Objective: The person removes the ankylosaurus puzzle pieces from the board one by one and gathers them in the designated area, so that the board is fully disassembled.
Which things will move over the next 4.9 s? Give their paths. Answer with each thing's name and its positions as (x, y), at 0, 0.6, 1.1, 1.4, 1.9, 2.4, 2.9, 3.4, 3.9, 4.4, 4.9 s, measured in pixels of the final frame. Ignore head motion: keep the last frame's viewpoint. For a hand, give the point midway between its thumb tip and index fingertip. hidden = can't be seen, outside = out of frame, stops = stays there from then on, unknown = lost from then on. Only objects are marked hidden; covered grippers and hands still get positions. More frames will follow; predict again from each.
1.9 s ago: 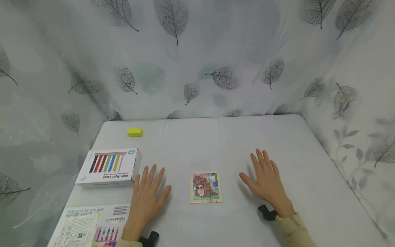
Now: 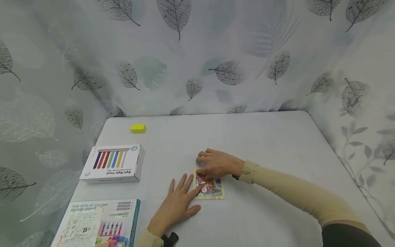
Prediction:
purple and red corner puzzle piece: (199, 176) (199, 176) (199, 176) (199, 176) (199, 176) (200, 175) (201, 174) (202, 174) (202, 174) (203, 172) (223, 166)
right hand: (202, 177) (202, 178) (203, 178) (202, 179) (203, 178) (202, 175) (202, 174) (203, 173) (201, 175) (204, 171) (225, 165)

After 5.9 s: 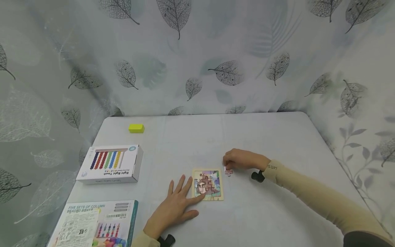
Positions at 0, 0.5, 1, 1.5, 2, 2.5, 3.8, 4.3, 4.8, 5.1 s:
pink and red edge puzzle piece: (207, 174) (207, 174) (207, 174) (207, 174) (207, 174) (207, 174) (206, 175) (207, 175) (209, 171) (214, 168)
right hand: (228, 168) (227, 167) (211, 170) (206, 180) (205, 180) (206, 180) (206, 179) (207, 178) (209, 175) (215, 170)

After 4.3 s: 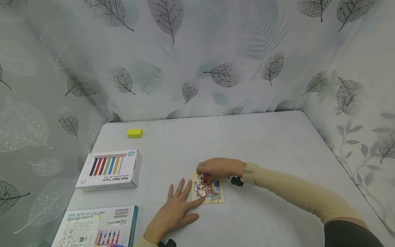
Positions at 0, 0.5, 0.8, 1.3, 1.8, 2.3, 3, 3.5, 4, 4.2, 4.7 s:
pink and red edge puzzle piece: (206, 177) (207, 173) (213, 170) (230, 166) (238, 172) stops
right hand: (206, 181) (208, 177) (213, 172) (230, 168) (237, 172) (238, 170) (238, 169) (216, 174) (210, 181) (211, 181) (215, 181)

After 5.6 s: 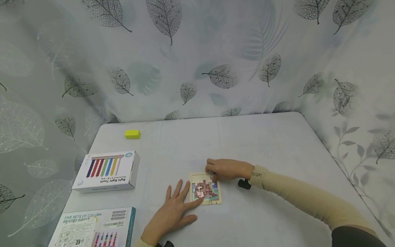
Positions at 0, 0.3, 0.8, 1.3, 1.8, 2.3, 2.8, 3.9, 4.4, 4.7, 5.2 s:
purple and green corner puzzle piece: (212, 176) (212, 175) (214, 173) (217, 171) (226, 169) (236, 168) (243, 169) (250, 173) stops
right hand: (211, 178) (211, 177) (214, 177) (218, 176) (227, 174) (237, 172) (242, 167) (248, 170) (246, 168) (235, 165) (212, 176)

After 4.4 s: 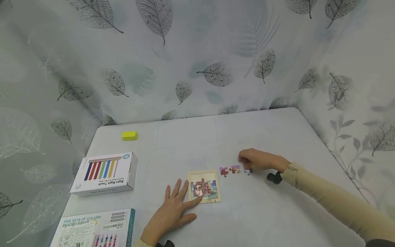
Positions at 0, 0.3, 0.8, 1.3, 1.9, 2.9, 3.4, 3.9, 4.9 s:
right hand: (244, 165) (233, 163) (210, 175) (199, 185) (199, 188) stops

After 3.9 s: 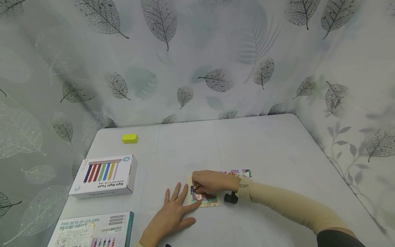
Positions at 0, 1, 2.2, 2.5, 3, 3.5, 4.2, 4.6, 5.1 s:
blue edge puzzle piece: (194, 189) (194, 190) (195, 189) (197, 183) (212, 183) (221, 185) (226, 187) stops
right hand: (198, 190) (198, 192) (198, 189) (199, 184) (214, 184) (223, 186) (227, 188) (227, 185) (230, 185)

